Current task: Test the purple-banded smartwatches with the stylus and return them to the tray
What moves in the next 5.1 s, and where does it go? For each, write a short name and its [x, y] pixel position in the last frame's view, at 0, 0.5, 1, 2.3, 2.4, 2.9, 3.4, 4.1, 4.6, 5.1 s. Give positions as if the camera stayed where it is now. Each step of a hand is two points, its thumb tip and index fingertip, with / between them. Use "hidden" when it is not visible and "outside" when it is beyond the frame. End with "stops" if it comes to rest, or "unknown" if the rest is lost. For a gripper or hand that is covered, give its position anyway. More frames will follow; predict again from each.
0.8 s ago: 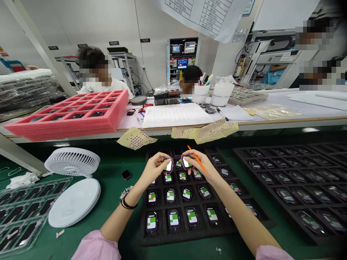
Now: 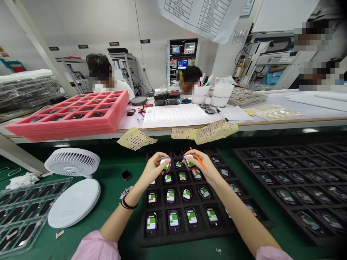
orange stylus: [198, 159] [197, 160] [187, 168] [193, 172] [192, 173] [213, 173] [213, 175] [212, 177] [212, 177] [217, 176]
purple smartwatch: [165, 163] [168, 163] [173, 169] [174, 174] [174, 173] [173, 169] [174, 170] [176, 170] stops
purple smartwatch: [190, 161] [186, 163] [178, 169] [180, 172] [180, 171] [178, 168] [178, 169] [181, 169] stops
left hand: [172, 159]/[168, 160] [173, 164]/[172, 159] [175, 174]/[179, 163] [179, 179]/[184, 165] [178, 178]/[183, 164] [176, 176]/[178, 160] [177, 176]/[179, 161] [180, 178]/[182, 162] stops
right hand: [184, 157]/[186, 157] [184, 157]/[182, 159] [176, 168]/[173, 159] [177, 178]/[173, 166] [177, 176]/[173, 163] [208, 163]/[192, 173] [206, 163]/[190, 174] [204, 166]/[189, 178] [203, 166]/[189, 178] [208, 164]/[194, 178]

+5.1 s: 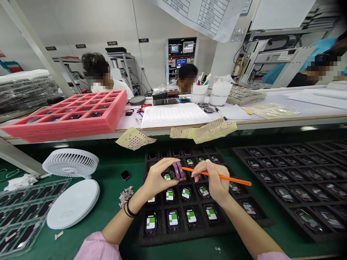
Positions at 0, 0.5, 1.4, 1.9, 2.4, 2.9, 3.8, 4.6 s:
orange stylus: [216, 176] [213, 175] [193, 167] [194, 167] [195, 166] [211, 160] [244, 162] [215, 170]
purple smartwatch: [176, 170] [176, 170] [171, 168] [173, 164] [169, 161] [166, 157] [208, 151] hidden
purple smartwatch: [181, 170] [180, 170] [175, 167] [177, 163] [179, 164] [190, 156] [224, 159] [198, 157]
left hand: [179, 178]/[181, 162] [179, 177]/[180, 162] [180, 176]/[178, 159] [178, 173]/[180, 167] [176, 171]/[168, 152] [172, 164]/[167, 152] [206, 151]/[211, 149] [197, 156]/[198, 153]
right hand: [207, 164]/[192, 177] [205, 163]/[191, 176] [177, 166]/[192, 169] [178, 168]/[193, 170] [182, 163]/[192, 169] [196, 155]/[207, 163] [228, 157]/[238, 164] [201, 166]/[200, 159]

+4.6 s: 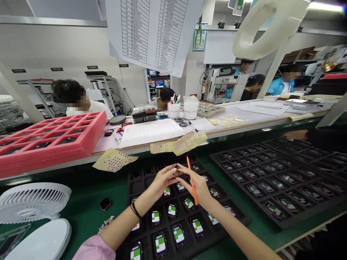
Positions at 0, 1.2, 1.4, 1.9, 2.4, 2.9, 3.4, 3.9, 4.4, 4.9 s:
orange stylus: [192, 181] [193, 184] [208, 179] [239, 190] [184, 174] [174, 172] [178, 169] [175, 169] [178, 168] [176, 171]
purple smartwatch: [177, 170] [183, 172] [191, 163] [191, 156] hidden hidden hidden hidden hidden hidden
purple smartwatch: [162, 179] [162, 179] [162, 179] [163, 178] [164, 178] [161, 179] [153, 175] [148, 180] stops
purple smartwatch: [174, 175] [174, 175] [174, 175] [174, 175] [174, 175] [172, 173] [171, 170] [163, 173] [165, 174] [162, 174]
left hand: [176, 169]/[177, 166] [182, 169]/[186, 173] [189, 160]/[194, 165] [193, 160]/[196, 158] [162, 178]/[165, 175] [161, 185]/[164, 177] [159, 181]/[156, 170] [152, 176]/[155, 173] [155, 179]/[156, 175] [155, 179]/[156, 175]
right hand: [180, 179]/[178, 172] [188, 176]/[185, 168] [199, 174]/[199, 163] [226, 181]/[221, 171] [180, 176]/[176, 170] [172, 170]/[171, 171] [173, 165]/[170, 166] [165, 169]/[164, 168] [168, 168]/[165, 168] [166, 173]/[163, 168]

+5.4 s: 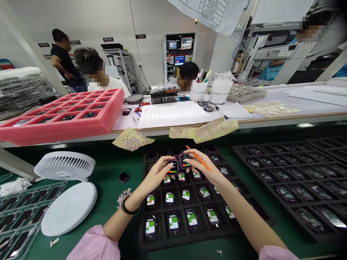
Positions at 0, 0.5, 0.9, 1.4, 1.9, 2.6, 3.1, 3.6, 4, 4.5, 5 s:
purple smartwatch: [172, 166] [171, 163] [167, 161] [167, 162] [169, 162] [169, 166] [169, 164] [170, 162] [169, 166] stops
left hand: [174, 164]/[176, 159] [173, 174]/[175, 153] [172, 164]/[171, 153] [170, 160]/[171, 153] [173, 167]/[171, 153] [170, 159]/[173, 159] [170, 159]/[173, 156] [172, 164]/[171, 154] [171, 161]/[173, 158] [174, 165]/[173, 159] [175, 165]/[171, 158]

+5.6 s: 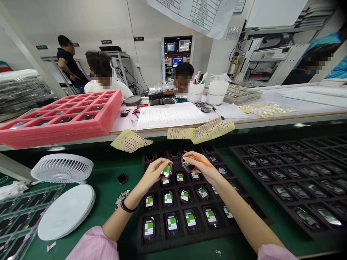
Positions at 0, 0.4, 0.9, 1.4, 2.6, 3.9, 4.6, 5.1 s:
orange stylus: [198, 159] [198, 157] [198, 158] [198, 158] [193, 172] [217, 186] [215, 190] [217, 182]
purple smartwatch: [166, 170] [169, 163] [167, 164] [169, 164] [174, 175] stops
purple smartwatch: [188, 163] [185, 160] [185, 161] [185, 161] [179, 174] stops
left hand: [170, 161]/[172, 163] [171, 166]/[171, 155] [172, 166]/[171, 157] [167, 161]/[170, 154] [180, 181]/[180, 166] stops
right hand: [184, 158]/[184, 159] [184, 158]/[182, 154] [185, 157]/[183, 154] [186, 156]/[183, 153] [179, 177]/[173, 169] [206, 172]/[190, 182] [204, 177]/[186, 186] [203, 170]/[190, 177]

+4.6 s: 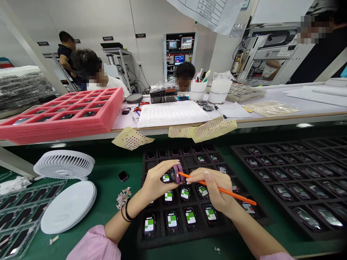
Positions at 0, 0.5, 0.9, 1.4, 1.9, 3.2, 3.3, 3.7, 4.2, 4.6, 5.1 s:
orange stylus: [217, 188] [219, 180] [194, 168] [194, 167] [199, 164] [183, 156] [199, 153] [218, 153] [213, 153] [207, 154] [197, 155]
purple smartwatch: [176, 174] [177, 172] [172, 171] [172, 171] [164, 159] [150, 163] [156, 162] [149, 166] stops
purple smartwatch: [181, 173] [181, 172] [176, 170] [177, 170] [183, 164] [163, 164] [163, 164] [163, 164] [163, 164] [163, 164] hidden
purple smartwatch: [201, 158] [201, 158] [201, 158] [201, 158] [201, 158] [201, 158] [201, 158] [201, 158] [200, 159] [195, 153] [173, 166]
purple smartwatch: [213, 157] [213, 157] [213, 157] [213, 157] [213, 157] [213, 157] [214, 157] [216, 157] [216, 155] [217, 153] [191, 164]
left hand: [182, 182]/[181, 164] [181, 180]/[180, 163] [181, 180]/[179, 161] [181, 180]/[178, 161] [171, 167]/[163, 152] [155, 167]/[154, 160] [160, 164]/[160, 160] [174, 162]/[172, 162] [205, 158]/[202, 153] [199, 160]/[197, 151] [174, 162]/[175, 158]
right hand: [205, 175]/[187, 184] [205, 168]/[191, 175] [176, 171]/[190, 170] [178, 171]/[191, 169] [184, 164]/[195, 164] [176, 157]/[180, 159] [192, 154]/[194, 156] [214, 155]/[214, 154] unknown

